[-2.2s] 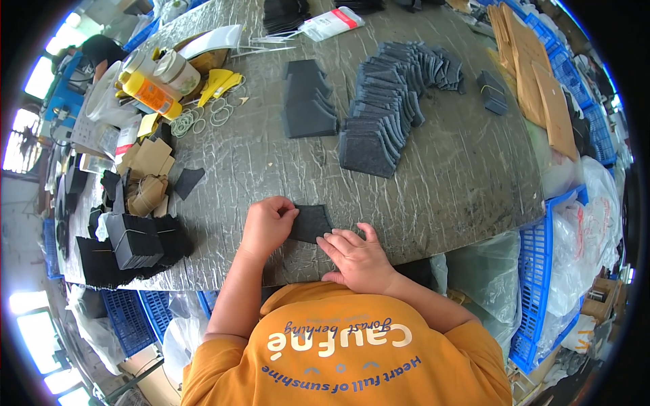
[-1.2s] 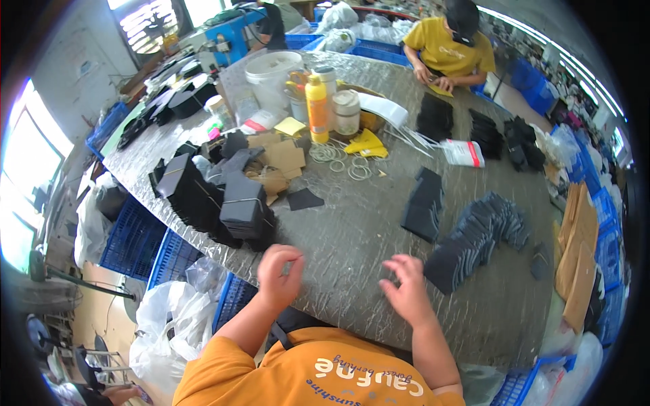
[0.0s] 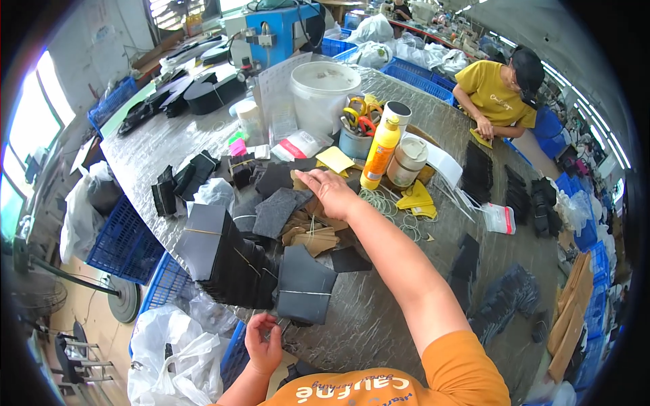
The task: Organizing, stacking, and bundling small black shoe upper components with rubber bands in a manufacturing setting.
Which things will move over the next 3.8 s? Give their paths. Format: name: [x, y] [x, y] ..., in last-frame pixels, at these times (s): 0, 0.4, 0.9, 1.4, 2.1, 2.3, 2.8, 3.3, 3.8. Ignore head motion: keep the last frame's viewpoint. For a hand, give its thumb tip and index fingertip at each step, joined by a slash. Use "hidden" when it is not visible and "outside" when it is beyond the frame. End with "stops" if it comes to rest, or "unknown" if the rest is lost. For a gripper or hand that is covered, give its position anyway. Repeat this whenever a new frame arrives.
stack of tan paper-backed patches: [317, 198] [349, 201] [386, 320] [403, 345] [409, 355] [407, 347] [409, 360] [413, 362] [416, 361]
left hand: [275, 329]/[264, 316] [277, 325]/[271, 317] [381, 318]/[368, 283] [394, 348]/[391, 311] [402, 345]/[406, 333] [388, 323]/[395, 317] [405, 354]/[408, 343] [403, 353]/[406, 344] [410, 374]/[415, 334]
right hand: [322, 199]/[294, 175] [350, 210]/[358, 181] [386, 337]/[394, 303] [395, 355]/[423, 328] [398, 361]/[419, 342] [396, 358]/[421, 335] [396, 363]/[418, 345] [401, 366]/[430, 346] [401, 366]/[427, 345]

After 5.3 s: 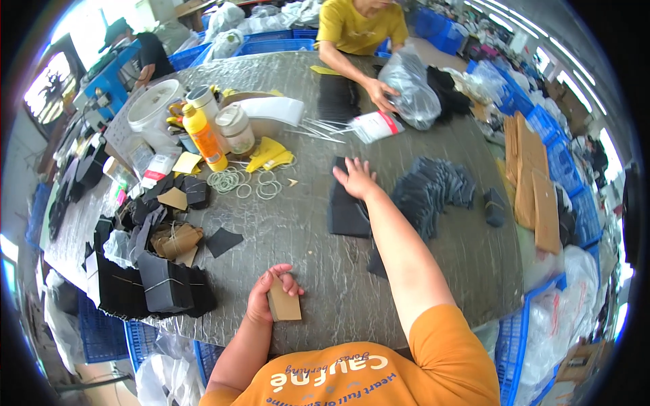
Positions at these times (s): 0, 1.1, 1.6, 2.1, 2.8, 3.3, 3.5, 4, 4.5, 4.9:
stack of tan paper-backed patches: [284, 300] [301, 312] [307, 318] [314, 325] [324, 330] [315, 334] [280, 331] hidden hidden hidden
short fanned row of black pieces: [348, 201] [327, 256] stops
black shoe upper piece: hidden hidden hidden hidden hidden hidden [317, 318] [309, 299] [315, 298] [316, 298]
left hand: [265, 274]/[287, 266] [275, 279]/[297, 282] [336, 332]/[347, 296] [333, 351]/[327, 306] [347, 350]/[345, 310] [330, 334]/[337, 325] [293, 325]/[296, 326] [291, 289]/[289, 289] stops
right hand: [330, 172]/[345, 157] [316, 346]/[315, 308] [316, 322]/[312, 309] [321, 331]/[317, 328] [333, 339]/[332, 336] [331, 326]/[330, 331] [365, 290]/[364, 292] [345, 325]/[340, 319] stops

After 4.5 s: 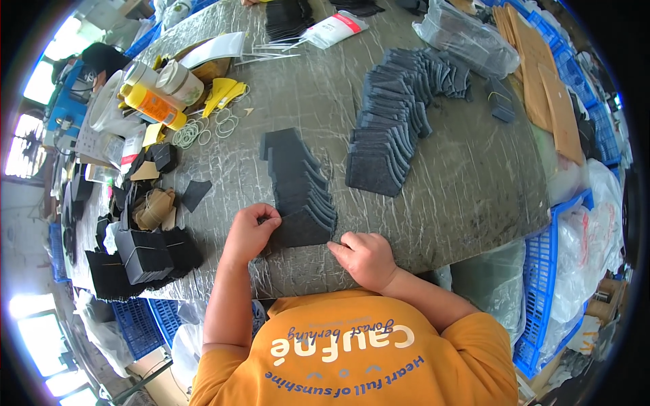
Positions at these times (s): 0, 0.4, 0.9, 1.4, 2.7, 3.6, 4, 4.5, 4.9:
stack of tan paper-backed patches: hidden hidden hidden [279, 251] [298, 251] [235, 262] hidden hidden hidden
black shoe upper piece: [303, 229] [303, 229] [302, 228] [362, 186] [386, 183] stops
black shoe upper piece: hidden hidden hidden hidden hidden [255, 227] [297, 250] [303, 249] [302, 248]
left hand: [276, 221]/[275, 221] [276, 222]/[275, 222] [278, 221]/[276, 218] [289, 224]/[288, 217] [321, 256]/[312, 232] [228, 235]/[224, 231] [270, 243]/[269, 244] [278, 244]/[277, 243] [280, 242]/[276, 240]
right hand: [339, 256]/[333, 248] [337, 255]/[332, 247] [338, 256]/[321, 242] [375, 185]/[381, 168] [310, 261]/[314, 263] [321, 243]/[308, 215] [345, 271]/[341, 265] stops

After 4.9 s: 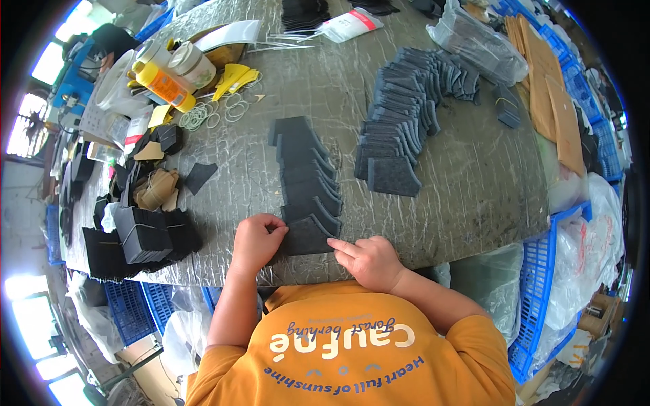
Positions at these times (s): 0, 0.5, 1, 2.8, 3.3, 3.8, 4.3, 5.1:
stack of tan paper-backed patches: hidden [282, 253] [303, 235] hidden [286, 247] [310, 256] [265, 240] [280, 242]
black shoe upper piece: [306, 236] [345, 207] [394, 175] [394, 175] [394, 175] hidden hidden hidden
black shoe upper piece: hidden hidden hidden [310, 219] [398, 176] stops
crumpled tan backing paper: hidden hidden hidden hidden [417, 185] [334, 236] [391, 215] hidden
left hand: [282, 230]/[278, 227] [298, 225]/[294, 221] [325, 233]/[313, 214] [286, 212]/[280, 213] [291, 209]/[289, 207] [320, 227]/[315, 214] [272, 210]/[271, 212] [289, 210]/[286, 211]
right hand: [344, 262]/[345, 259] [363, 211]/[367, 187] [316, 250]/[312, 246] [339, 249]/[330, 235] [395, 185]/[397, 169] [318, 243]/[311, 241] [408, 189]/[408, 186] [346, 246]/[342, 237]

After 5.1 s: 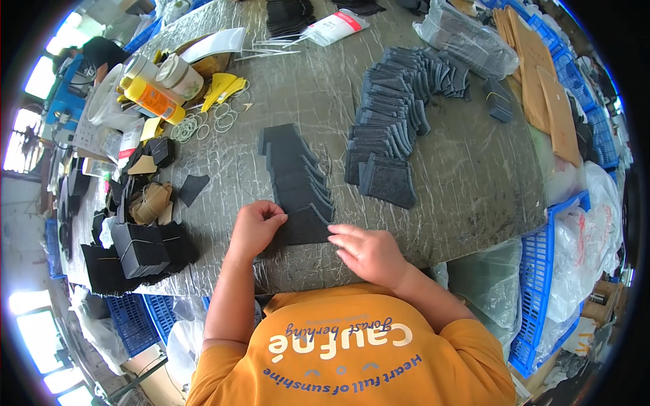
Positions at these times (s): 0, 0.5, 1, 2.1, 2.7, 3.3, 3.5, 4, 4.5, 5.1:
stack of tan paper-backed patches: [274, 250] [283, 251] [304, 257] [247, 246] hidden hidden hidden [277, 256] [303, 256] [303, 260]
black shoe upper piece: [305, 226] [322, 238] [386, 189] [386, 189] [386, 189] [386, 189] [386, 189] [386, 189] hidden hidden
black shoe upper piece: hidden hidden hidden [272, 207] [304, 237] [305, 237] [306, 236] [360, 203] [382, 193] [382, 193]
left hand: [282, 218]/[279, 219] [297, 225]/[292, 226] [317, 225]/[306, 207] [245, 207]/[241, 205] [280, 231]/[277, 231] [283, 230]/[279, 231] [282, 230]/[277, 228] [287, 220]/[282, 226] [318, 226]/[312, 220] [312, 230]/[312, 230]
right hand: [339, 251]/[335, 242] [338, 230]/[338, 206] [312, 249]/[311, 242] [328, 231]/[316, 209] [347, 261]/[341, 256] [343, 260]/[342, 257] [344, 258]/[343, 256] [377, 208]/[382, 184] [314, 257]/[312, 255] [309, 254]/[305, 253]

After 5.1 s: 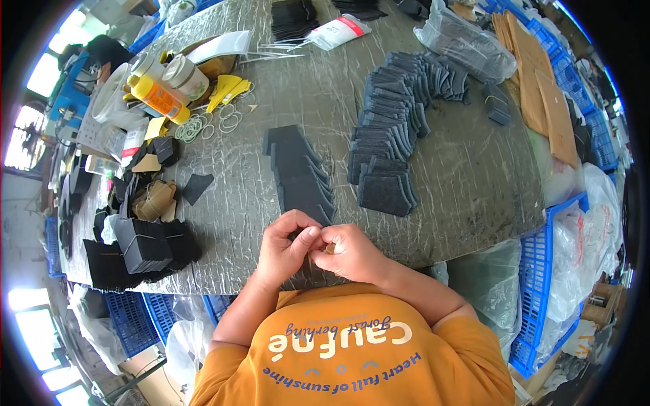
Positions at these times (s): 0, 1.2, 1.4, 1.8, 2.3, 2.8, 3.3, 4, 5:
stack of tan paper-backed patches: [306, 259] hidden hidden hidden hidden [302, 284] [309, 258] [305, 268] hidden
black shoe upper piece: hidden [310, 227] [311, 227] [308, 227] [321, 227] [378, 164] [380, 171] stops
black shoe upper piece: hidden hidden hidden hidden hidden hidden hidden [320, 260] [306, 204]
crumpled tan backing paper: [330, 248] [398, 227] [399, 233] [377, 237] [353, 240] hidden hidden [347, 269] [464, 307]
left hand: [314, 229]/[315, 229] [286, 218]/[283, 219] [288, 219]/[285, 220] [288, 218]/[285, 218] [294, 219]/[289, 216] [285, 244]/[325, 257] [312, 227]/[312, 221] [308, 238]/[332, 225] [282, 196]/[278, 196]
right hand: [312, 253]/[308, 252] [401, 205]/[416, 208] [401, 207]/[415, 208] [344, 261]/[334, 250] [339, 243]/[333, 221] [391, 181]/[388, 161] [319, 256]/[318, 252] [326, 249]/[324, 252] [474, 288]/[479, 284]

